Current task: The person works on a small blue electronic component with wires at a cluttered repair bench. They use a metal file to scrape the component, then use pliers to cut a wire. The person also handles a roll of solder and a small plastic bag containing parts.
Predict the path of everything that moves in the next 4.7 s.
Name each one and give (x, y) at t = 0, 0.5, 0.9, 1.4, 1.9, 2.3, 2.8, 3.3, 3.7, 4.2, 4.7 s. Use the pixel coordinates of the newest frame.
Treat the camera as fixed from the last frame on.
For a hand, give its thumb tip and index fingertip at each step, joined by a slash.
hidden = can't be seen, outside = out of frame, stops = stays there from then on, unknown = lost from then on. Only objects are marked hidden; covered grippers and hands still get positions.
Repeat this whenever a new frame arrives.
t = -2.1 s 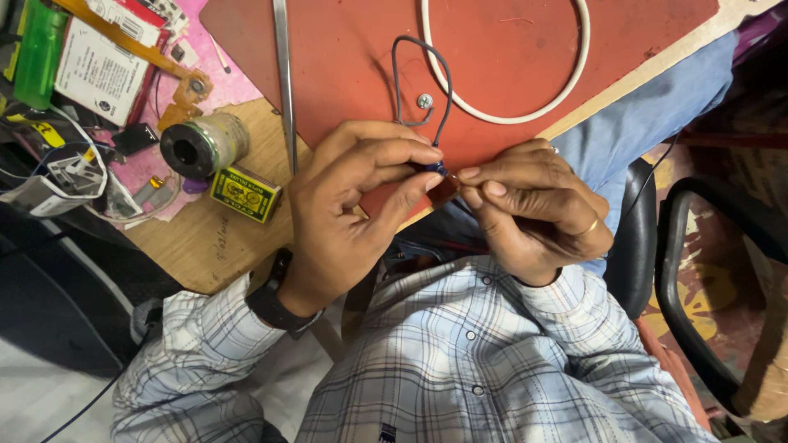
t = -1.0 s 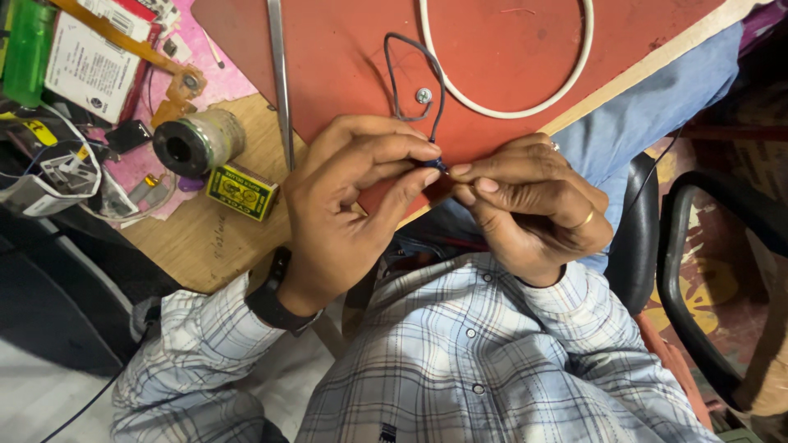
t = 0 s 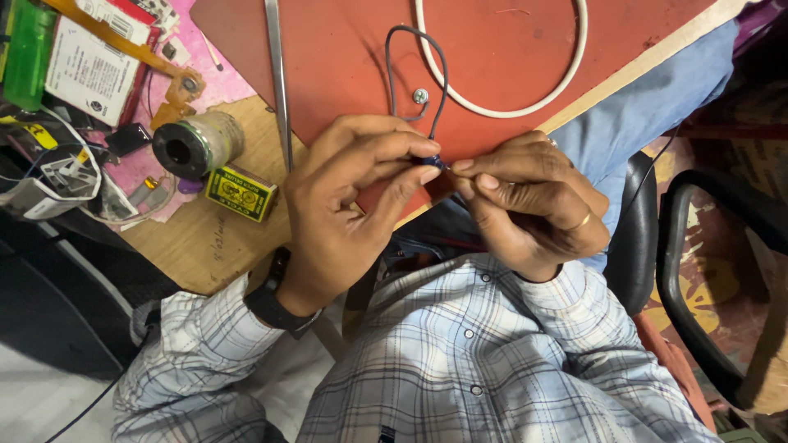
small blue component with gray wire: (432, 161) (432, 160) (431, 156) (426, 154) (424, 152) (421, 157) (411, 153) (418, 169) (411, 168) (415, 167) (413, 180)
thin metal pin: (449, 170) (448, 172) (446, 164) (485, 166) (538, 135) (589, 92) (604, 90) (497, 155) (501, 30) hidden hidden
left hand: (419, 169)/(425, 141) (419, 164)/(427, 137) (420, 163)/(429, 135) (417, 161)/(425, 142) (414, 160)/(424, 134) (418, 169)/(419, 144) (405, 166)/(404, 143) (418, 185)/(405, 159) (424, 183)/(401, 166) (418, 181)/(394, 169) (422, 192)/(395, 165)
right hand: (459, 173)/(489, 183) (460, 179)/(487, 187) (458, 173)/(484, 181) (506, 162)/(536, 173) (546, 133)/(557, 165) (599, 99)/(632, 111) (613, 116)/(631, 114) (509, 158)/(531, 152) (530, 47)/(530, 37) (550, 50)/(544, 27) (513, 38)/(524, 18)

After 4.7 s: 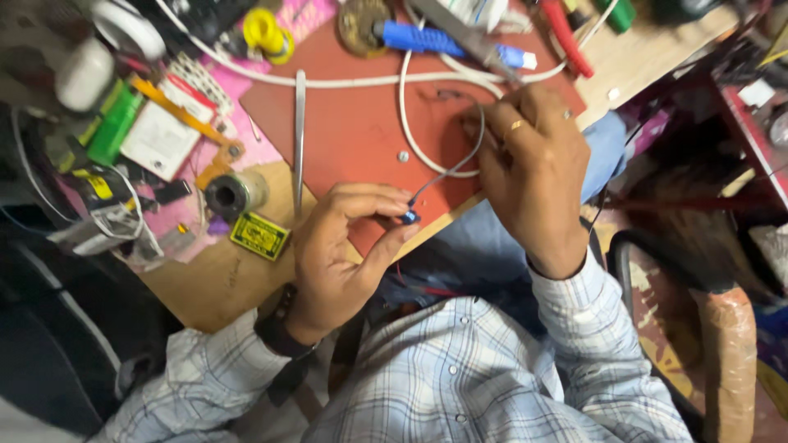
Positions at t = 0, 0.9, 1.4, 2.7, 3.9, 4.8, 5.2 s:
small blue component with gray wire: (408, 217) (412, 220) (415, 221) (423, 242) (422, 245) stops
blue utility knife: (449, 44) (442, 11) (627, 159) (457, 229) (457, 233) (484, 225) (488, 228)
left hand: (414, 227)/(395, 205) (434, 264)/(443, 251) (416, 235)/(410, 215) (422, 246)/(417, 226) (415, 245)/(414, 229) (423, 255)/(417, 231) (431, 262)/(415, 238)
right hand: (472, 126)/(478, 113) (447, 33)/outside (651, 174)/(692, 166) (430, 254)/(447, 220) (414, 253)/(450, 229) (441, 251)/(460, 220) (451, 243)/(444, 240)

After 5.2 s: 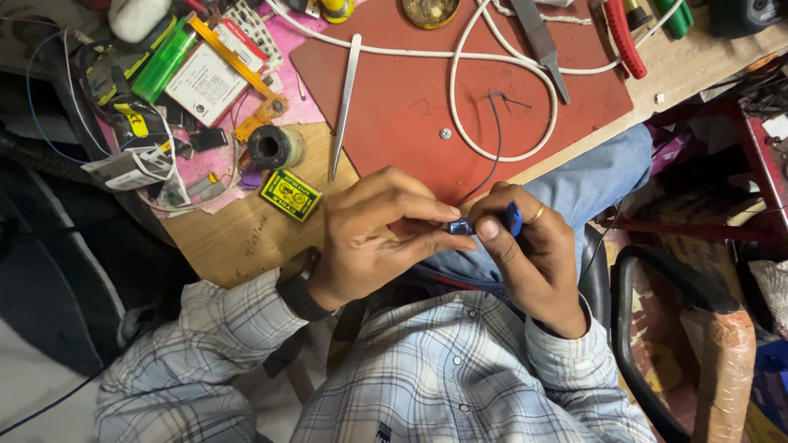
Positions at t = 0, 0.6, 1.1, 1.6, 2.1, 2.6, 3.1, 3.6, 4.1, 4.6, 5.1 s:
small blue component with gray wire: (458, 228) (430, 246) (455, 289) (410, 239) (386, 210) (381, 211) (381, 216) (410, 220) hidden hidden hidden
blue utility knife: (513, 219) outside outside stops
left hand: (461, 239)/(452, 212) (453, 254)/(444, 222) (478, 306)/(457, 275) (438, 243)/(399, 241) (401, 204)/(389, 184) (391, 203)/(378, 187) (390, 208)/(375, 201) (409, 220)/(394, 214) (548, 273)/(552, 255) (540, 252)/(551, 247) (562, 270)/(541, 283)
right hand: (482, 225)/(473, 222) (623, 32)/outside (462, 286)/(474, 255) (573, 247)/(579, 239) (569, 199)/(575, 178) (597, 190)/(646, 161) (618, 190)/(676, 160) (593, 223)/(608, 187) (546, 267)/(553, 247) outside outside

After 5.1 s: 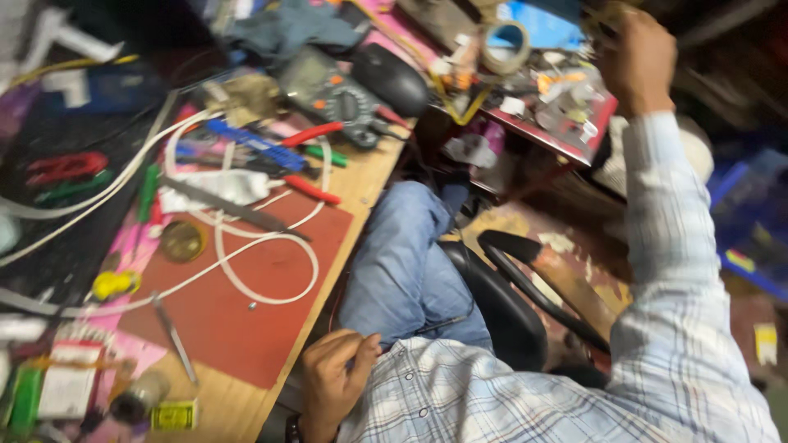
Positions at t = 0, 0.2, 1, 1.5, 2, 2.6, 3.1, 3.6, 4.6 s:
spool of solder wire: (138, 397) (138, 397) (138, 397) (138, 397) (138, 397) (134, 396) (127, 387) (90, 424) outside
left hand: (371, 334)/(369, 348) (342, 326)/(351, 311) (236, 385)/(183, 421) (231, 380)/(179, 418) (230, 382)/(175, 417) (155, 398)/(94, 401) (149, 387)/(96, 390) (107, 435)/outside outside
right hand: (596, 28)/(595, 7) (511, 132)/(519, 133) (81, 54)/outside (98, 54)/outside (129, 81)/outside (284, 213)/(330, 159) (251, 281)/(238, 242) (257, 259)/(260, 220) (255, 261)/(260, 247)

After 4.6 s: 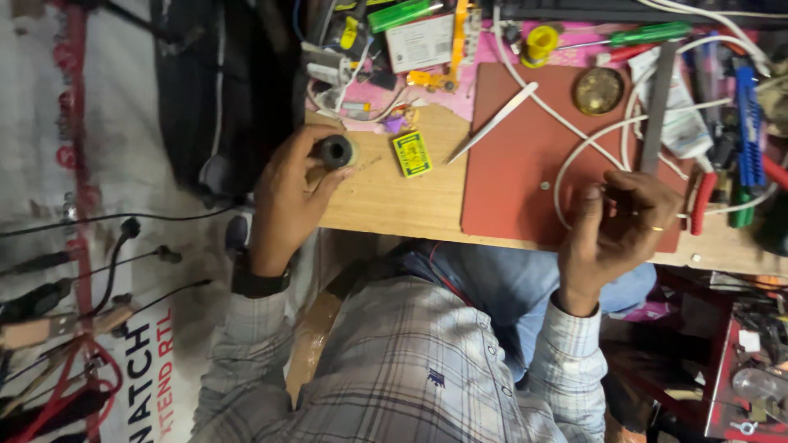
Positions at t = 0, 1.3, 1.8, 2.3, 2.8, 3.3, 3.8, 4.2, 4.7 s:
spool of solder wire: (335, 151) (320, 173) (406, 207) (507, 215) (501, 212) stops
orange flex ribbon cable: (457, 47) (457, 47) (457, 47) (410, 71) (402, 80) (390, 95) stops
left hand: (350, 170)/(332, 134) (316, 190)/(302, 149) (399, 223)/(404, 180) (499, 236)/(505, 187) (369, 107)/(370, 85) (372, 99)/(382, 87) (374, 127)/(355, 112) (328, 145)/(290, 137) (393, 238)/(406, 232)
right hand: (594, 184)/(617, 185) (503, 79)/(511, 83) (635, 61)/(618, 61) (446, 80)/(437, 63) (419, 76)/(421, 64) (490, 39)/(503, 37) (401, 92)/(409, 86) (315, 151)/(327, 146) (428, 229)/(422, 227)

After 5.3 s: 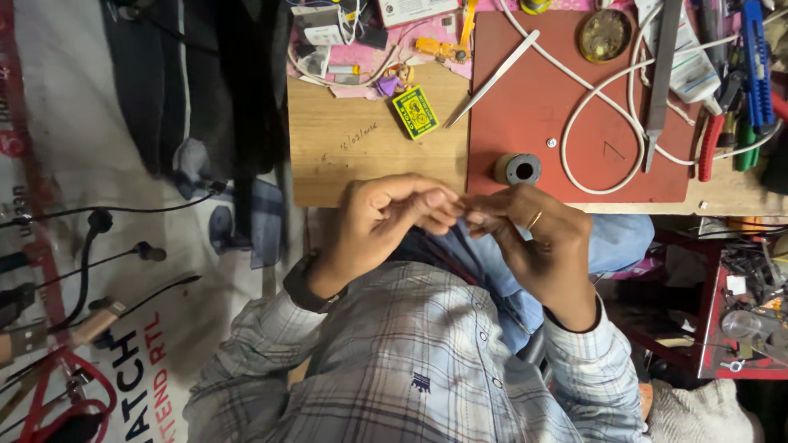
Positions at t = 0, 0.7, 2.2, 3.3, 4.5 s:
yellow matchbox: (415, 112) (415, 112) (404, 125) (397, 129) (397, 125)
white phone battery: (416, 10) (416, 10) (416, 10) outside (435, 25)
orange flex ribbon cable: (465, 27) hidden (443, 32) (441, 41) (441, 41)
left hand: (432, 196)/(450, 193) (354, 198)/(364, 167) (408, 151)/(384, 117) (395, 152)/(376, 116) (394, 152)/(376, 119)
right hand: (479, 214)/(473, 205) (379, 276)/(363, 264) (456, 50)/(450, 3) (457, 30)/outside (468, 29)/outside

